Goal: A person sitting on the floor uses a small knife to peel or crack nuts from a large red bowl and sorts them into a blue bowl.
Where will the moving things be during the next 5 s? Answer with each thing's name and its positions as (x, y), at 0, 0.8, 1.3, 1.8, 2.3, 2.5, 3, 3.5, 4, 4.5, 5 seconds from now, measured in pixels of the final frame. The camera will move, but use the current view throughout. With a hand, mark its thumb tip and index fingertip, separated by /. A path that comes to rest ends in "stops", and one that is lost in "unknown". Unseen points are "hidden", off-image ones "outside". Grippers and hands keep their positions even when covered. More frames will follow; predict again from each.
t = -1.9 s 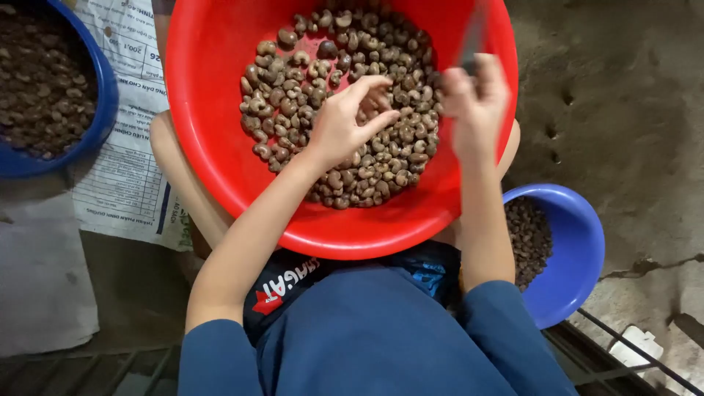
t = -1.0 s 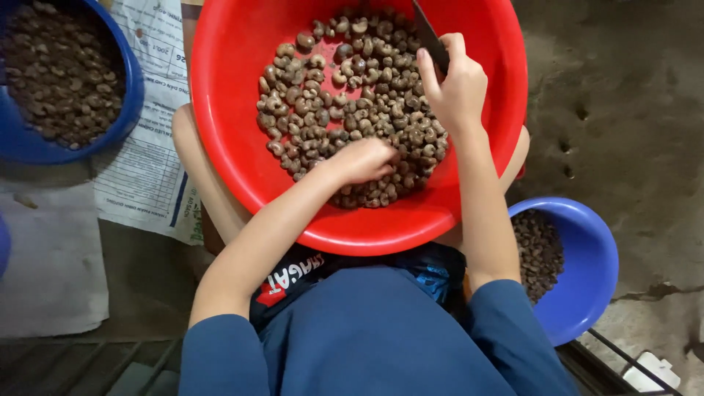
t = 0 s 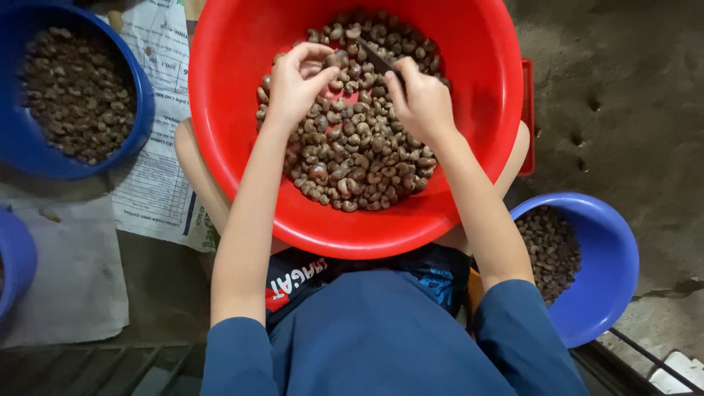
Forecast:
small dark knife: (381, 63) (363, 71) (384, 58) (376, 64) (370, 71) (374, 61) (375, 67) (375, 68) (378, 63) (395, 56) (379, 68)
brown cashew nut: (332, 62) (339, 61) (366, 82) (360, 76) (357, 75) (361, 70) (355, 69) (350, 67) (362, 79) (373, 84) (353, 67)
left hand: (334, 72)/(332, 53) (343, 73)/(339, 54) (375, 100)/(376, 71) (358, 85)/(358, 82) (355, 86)/(348, 72) (355, 78)/(359, 74) (351, 74)/(355, 89) (343, 74)/(353, 84) (359, 86)/(348, 72) (373, 96)/(377, 88) (349, 77)/(354, 77)
right hand: (392, 76)/(396, 70) (385, 83)/(385, 78) (380, 86)/(379, 72) (386, 82)/(385, 71) (387, 79)/(388, 76) (391, 74)/(393, 67) (392, 80)/(395, 76) (391, 81)/(391, 76) (393, 77)/(397, 74) (387, 84)/(389, 71) (395, 82)/(396, 75)

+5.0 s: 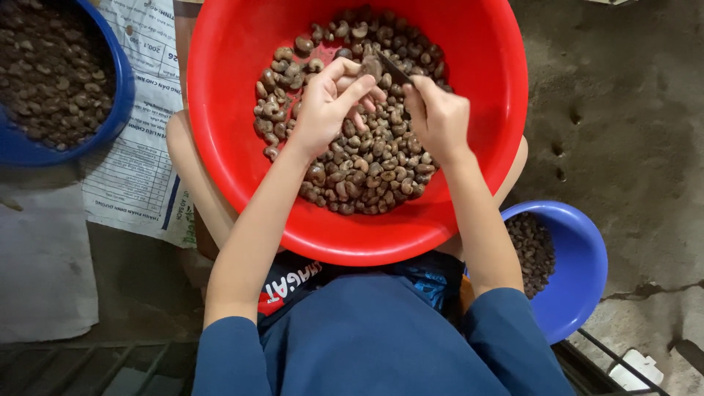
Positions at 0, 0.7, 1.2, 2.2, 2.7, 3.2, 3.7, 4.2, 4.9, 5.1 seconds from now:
small dark knife: (395, 72) (441, 60) (600, 114) (415, 57) (398, 65) (390, 71) (403, 59) (406, 58) (399, 68) (417, 60)
brown cashew nut: (371, 69) (420, 80) hidden hidden hidden hidden hidden hidden hidden hidden
brown cashew nut: hidden hidden hidden (364, 108) (367, 73) (354, 57) (383, 84) (378, 72) (373, 69) (389, 89)
left hand: (367, 80)/(370, 79) (389, 98)/(390, 71) (313, 112)/(302, 91) (368, 116)/(356, 114) (367, 89)/(362, 71) (354, 70)/(351, 46) (389, 99)/(391, 79) (378, 87)/(370, 66) (373, 83)/(380, 83) (387, 99)/(381, 88)
right hand: (410, 87)/(411, 80) (419, 87)/(428, 72) (574, 112)/(596, 106) (411, 73)/(426, 52) (401, 80)/(404, 70) (405, 82)/(406, 76) (396, 89)/(398, 76) (421, 81)/(420, 65) (405, 83)/(405, 75) (405, 83)/(413, 72)

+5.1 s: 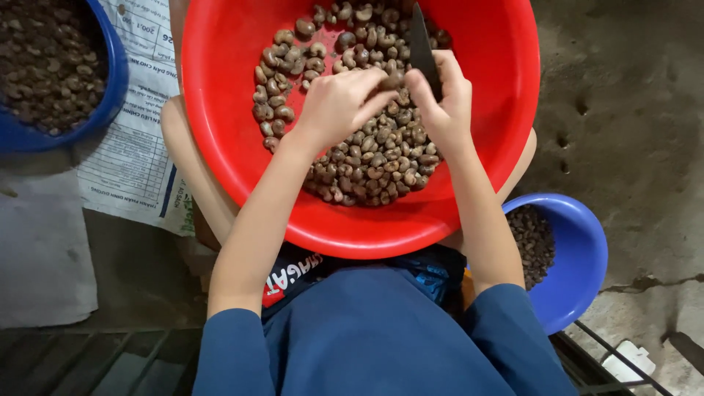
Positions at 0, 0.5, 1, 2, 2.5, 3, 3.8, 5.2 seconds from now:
small dark knife: (422, 51) (420, 50) (404, 62) (514, 57) (389, 60) (397, 63) (427, 60) (416, 57)
brown cashew nut: (393, 80) (392, 72) (381, 59) hidden hidden hidden hidden hidden
brown cashew nut: hidden hidden hidden hidden (363, 44) (377, 55) (401, 82) (399, 80)
left hand: (391, 91)/(384, 79) (392, 88)/(398, 66) (383, 76)/(382, 62) (402, 98)/(409, 83) (364, 55)/(365, 35) (378, 65)/(382, 48) (387, 78)/(397, 78) (400, 101)/(402, 66)
right hand: (409, 75)/(417, 63) (403, 78)/(414, 59) (411, 76)/(410, 67) (504, 71)/(511, 58) (407, 78)/(410, 66) (414, 81)/(416, 69) (406, 87)/(417, 70) (414, 88)/(410, 73)

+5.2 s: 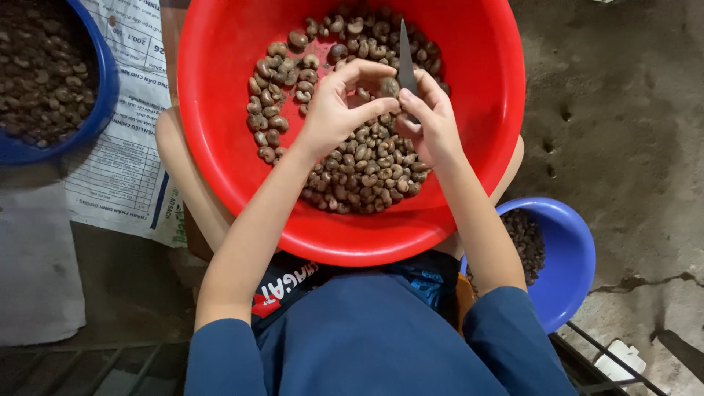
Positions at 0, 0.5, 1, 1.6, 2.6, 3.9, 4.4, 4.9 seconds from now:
small dark knife: (406, 64) (434, 51) (433, 56) (389, 68) (553, 105) (394, 63) (387, 61) (388, 64)
brown cashew nut: (389, 87) (414, 80) hidden hidden hidden hidden hidden hidden
brown cashew nut: hidden hidden hidden (361, 53) (523, 112) hidden hidden hidden
brown cashew nut: hidden hidden hidden hidden hidden hidden (353, 49) (366, 61)
left hand: (391, 107)/(392, 73) (373, 71)/(370, 70) (334, 68)/(336, 58) (360, 67)/(359, 42) (368, 86)/(368, 69) (358, 87)/(361, 76) (353, 62)/(349, 39) (363, 71)/(364, 54)
right hand: (405, 94)/(400, 79) (417, 74)/(422, 63) (427, 72)/(429, 67) (402, 88)/(403, 75) (533, 105)/(543, 107) (397, 79)/(399, 76) (401, 79)/(406, 79) (400, 86)/(400, 79)

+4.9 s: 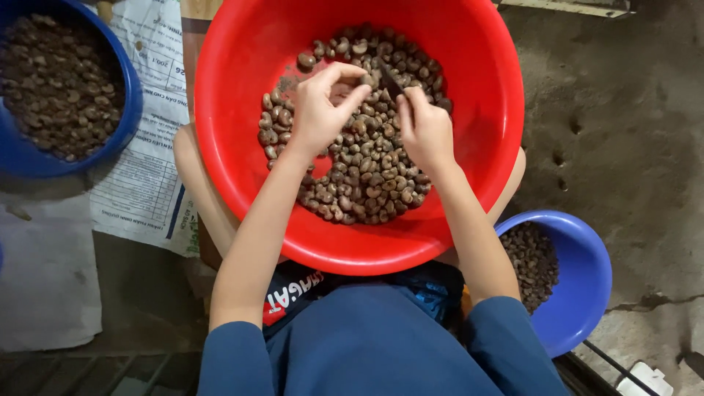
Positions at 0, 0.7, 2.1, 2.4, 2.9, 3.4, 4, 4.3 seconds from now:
small dark knife: (391, 84) (392, 89) (423, 74) (405, 77) (441, 88) (606, 123) (512, 54) (488, 53)
brown cashew nut: (367, 81) (373, 82) (387, 95) (379, 83) (424, 111) (583, 125) hidden hidden
left hand: (366, 91)/(365, 75) (373, 95)/(371, 78) (387, 109)/(392, 89) (377, 97)/(381, 79) (410, 133)/(414, 109) (413, 181)/(419, 158) (347, 137)/(340, 135) (407, 119)/(409, 115)
right hand: (402, 104)/(402, 97) (394, 104)/(392, 100) (406, 98)/(412, 89) (420, 90)/(420, 86) (411, 117)/(421, 105) (573, 123)/(578, 127) (498, 55)/(505, 42) (479, 67)/(486, 64)

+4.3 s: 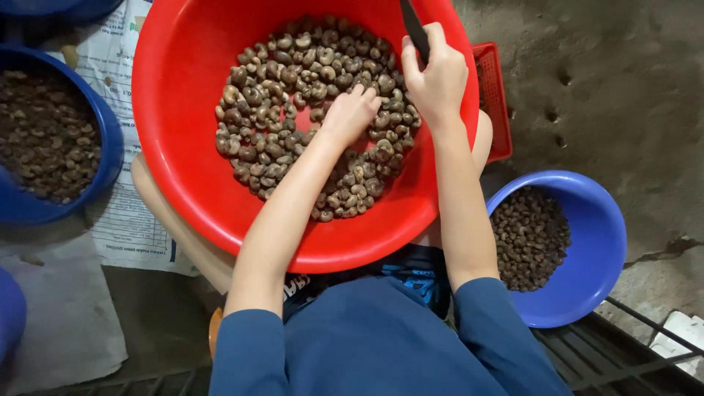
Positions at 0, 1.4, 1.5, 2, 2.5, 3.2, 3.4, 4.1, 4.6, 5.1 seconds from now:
small dark knife: (415, 27) (326, 92) (331, 83) (340, 72) (334, 68) (322, 87) (328, 84) (339, 70) (327, 86) (350, 72)
brown cashew nut: hidden (297, 89) (293, 86) (300, 91) (332, 98) (284, 80) (284, 80) (318, 94) (309, 91) (306, 100)
left hand: (368, 108)/(370, 103) (295, 103)/(294, 87) (290, 99)/(290, 86) (307, 106)/(299, 89) (320, 113)/(332, 90) (290, 91)/(279, 70) (289, 90)/(280, 71) (320, 108)/(319, 94) (312, 104)/(302, 82) (310, 115)/(320, 106)
right hand: (409, 44)/(416, 39) (351, 97)/(343, 89) (356, 90)/(350, 83) (351, 88)/(348, 78) (330, 107)/(333, 82) (341, 93)/(340, 86) (345, 90)/(343, 83) (338, 94)/(338, 86) (346, 92)/(343, 87) (355, 89)/(354, 87)

